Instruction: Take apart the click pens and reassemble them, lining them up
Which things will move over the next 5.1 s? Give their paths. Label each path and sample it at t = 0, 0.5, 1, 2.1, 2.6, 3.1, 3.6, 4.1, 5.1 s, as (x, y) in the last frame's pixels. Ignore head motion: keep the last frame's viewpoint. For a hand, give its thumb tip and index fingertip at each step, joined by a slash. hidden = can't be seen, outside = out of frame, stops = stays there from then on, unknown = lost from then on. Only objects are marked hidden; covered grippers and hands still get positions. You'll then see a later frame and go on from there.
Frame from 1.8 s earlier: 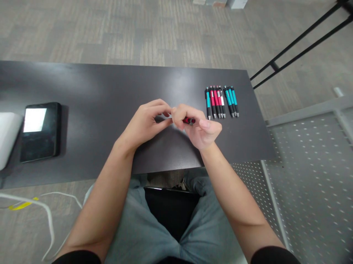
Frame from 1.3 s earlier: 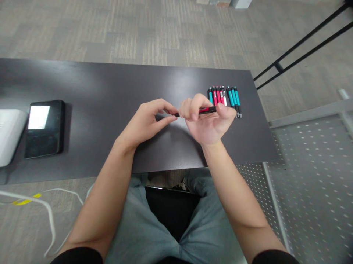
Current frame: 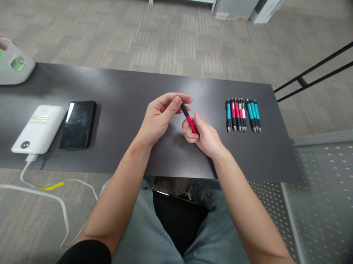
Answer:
red click pen barrel: (191, 124) (190, 115) (196, 117) (201, 115) (199, 117) (198, 116) (197, 116) (195, 123) (187, 113)
black pen grip: (184, 109) (185, 107) (187, 108) (188, 110) (185, 114) (187, 115) (187, 115) (191, 111) (174, 107)
left hand: (186, 96)/(187, 99) (186, 95)/(184, 100) (188, 96)/(180, 102) (169, 118)/(171, 117) (183, 123)/(183, 108) (187, 118)/(185, 117) (189, 117)/(186, 117) (197, 112)/(195, 109) (193, 105)/(175, 111)
right hand: (188, 108)/(184, 131) (188, 112)/(188, 127) (185, 112)/(190, 119) (191, 114)/(191, 115) (190, 117)/(187, 117) (190, 117)/(188, 118) (190, 118)/(188, 118) (194, 115)/(185, 128) (183, 115)/(180, 118)

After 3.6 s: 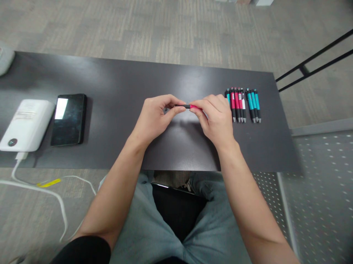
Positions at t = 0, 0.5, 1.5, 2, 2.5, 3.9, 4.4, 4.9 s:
red click pen barrel: (195, 107) (192, 114) (184, 104) (190, 108) (193, 108) (201, 115) (205, 116) (211, 105)
black pen grip: (185, 106) (188, 101) (170, 97) (179, 108) (172, 105) (165, 97) (167, 101) (170, 112)
white ink refill: hidden hidden hidden hidden hidden (184, 112) (186, 115) (197, 95)
small pen spring: hidden hidden hidden hidden hidden (177, 99) (175, 100) (177, 109)
left hand: (186, 108)/(184, 109) (195, 102)/(193, 99) (190, 95)/(172, 102) (189, 99)/(168, 113) (184, 100)/(173, 111) (172, 101)/(168, 98) (168, 106)/(170, 102) (171, 115)/(172, 114)
right hand: (187, 110)/(186, 110) (192, 105)/(182, 121) (180, 106)/(177, 110) (181, 108)/(179, 110) (184, 109)/(182, 109) (192, 113)/(191, 113) (193, 113)/(196, 117) (201, 100)/(205, 106)

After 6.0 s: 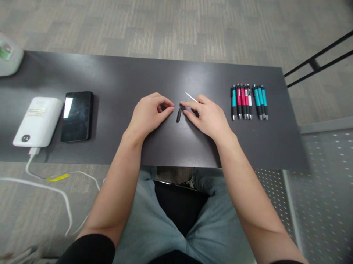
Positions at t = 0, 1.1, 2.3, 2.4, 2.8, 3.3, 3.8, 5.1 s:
red click pen barrel: hidden hidden (198, 109) (201, 108) (202, 113) (222, 119) hidden (206, 124)
white ink refill: (191, 98) (191, 96) (192, 101) (193, 102) (192, 108) (206, 101) (196, 105) (193, 111)
small pen spring: (182, 107) (185, 110) (185, 114) stops
left hand: (170, 110)/(174, 109) (180, 126)/(179, 111) (181, 124)/(178, 103) (183, 116)/(181, 98) (188, 99)/(180, 103) (196, 111)/(188, 102) (184, 99)/(174, 101) (193, 119)/(189, 122)
right hand: (187, 111)/(180, 103) (187, 112)/(181, 108) (185, 118)/(182, 95) (184, 119)/(186, 89) (188, 118)/(185, 97) (210, 87)/(206, 101) (189, 107)/(197, 117) (170, 143)/(167, 116)

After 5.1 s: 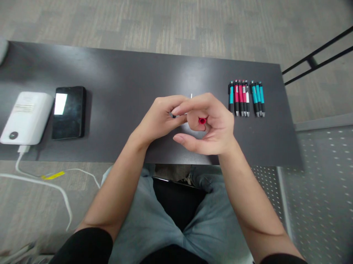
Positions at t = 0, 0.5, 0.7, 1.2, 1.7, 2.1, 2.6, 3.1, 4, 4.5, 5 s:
red click pen barrel: (202, 121) (184, 96) (174, 87) (166, 91) (151, 81) (146, 84) (157, 81) (184, 94) (192, 105) (183, 98) (205, 106)
small white clicker piece: hidden hidden hidden (178, 88) (178, 88) (172, 87) (194, 101) (243, 94) (209, 114) (208, 110) hidden
left hand: (190, 116)/(185, 119) (185, 99)/(175, 98) (169, 85)/(165, 82) (169, 86)/(164, 79) (150, 76)/(140, 72) (146, 69)/(142, 70) (166, 85)/(169, 86) (183, 75)/(176, 72) (192, 79)/(178, 82) (184, 71)/(174, 76) (213, 101)/(195, 98)
right hand: (165, 141)/(162, 112) (190, 91)/(188, 88) (190, 95)/(192, 91) (190, 97)/(191, 93) (191, 92)/(187, 87) (179, 89)/(178, 91) (193, 105)/(201, 100) (231, 90)/(223, 88) (204, 112)/(209, 116) (201, 112)/(206, 112) (186, 110)/(193, 113)

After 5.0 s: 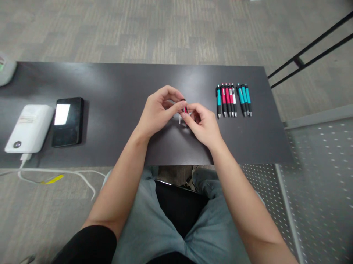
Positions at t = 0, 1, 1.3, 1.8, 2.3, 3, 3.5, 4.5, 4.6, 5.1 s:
red click pen barrel: (186, 109) (187, 110) (194, 109) stops
teal click pen: (241, 99) (241, 99) (241, 99) (241, 99) (242, 98) (247, 92) (174, 103) (160, 96) (160, 97) (168, 100)
silver pen tip cone: hidden hidden hidden hidden hidden hidden hidden (179, 116) (178, 119) (184, 125)
left hand: (195, 104)/(182, 101) (164, 116)/(159, 114) (164, 114)/(158, 112) (154, 100)/(150, 101) (158, 98)/(150, 102) (152, 100)/(148, 99) (177, 86)/(166, 74) (148, 70)/(142, 80) (150, 72)/(144, 78) (163, 78)/(150, 80)
right hand: (174, 113)/(183, 115) (186, 112)/(185, 108) (216, 101)/(213, 100) (247, 105)/(250, 108) (242, 105)/(243, 109) (243, 102)/(243, 108) (171, 118)/(180, 122) (181, 110)/(183, 116) (181, 109)/(183, 116) (175, 115)/(180, 117)

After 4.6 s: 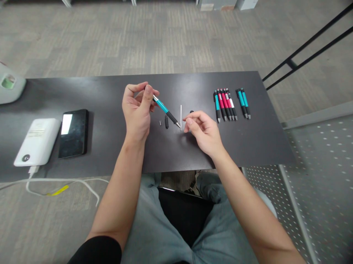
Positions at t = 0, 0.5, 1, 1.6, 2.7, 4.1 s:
teal click pen: (162, 106) (169, 110) (168, 106) (171, 102) (165, 99) (162, 99)
silver pen tip cone: (179, 126) (185, 131) hidden hidden hidden (189, 115)
left hand: (151, 84)/(145, 89) (164, 90)/(151, 90) (181, 107)/(177, 102) (184, 98)/(177, 99) (176, 100)/(179, 99) (168, 88)/(170, 96)
right hand: (182, 117)/(184, 122) (176, 123)/(180, 123) (182, 114)/(181, 127) (188, 114)/(185, 122) (187, 105)/(191, 130) (183, 112)/(185, 122)

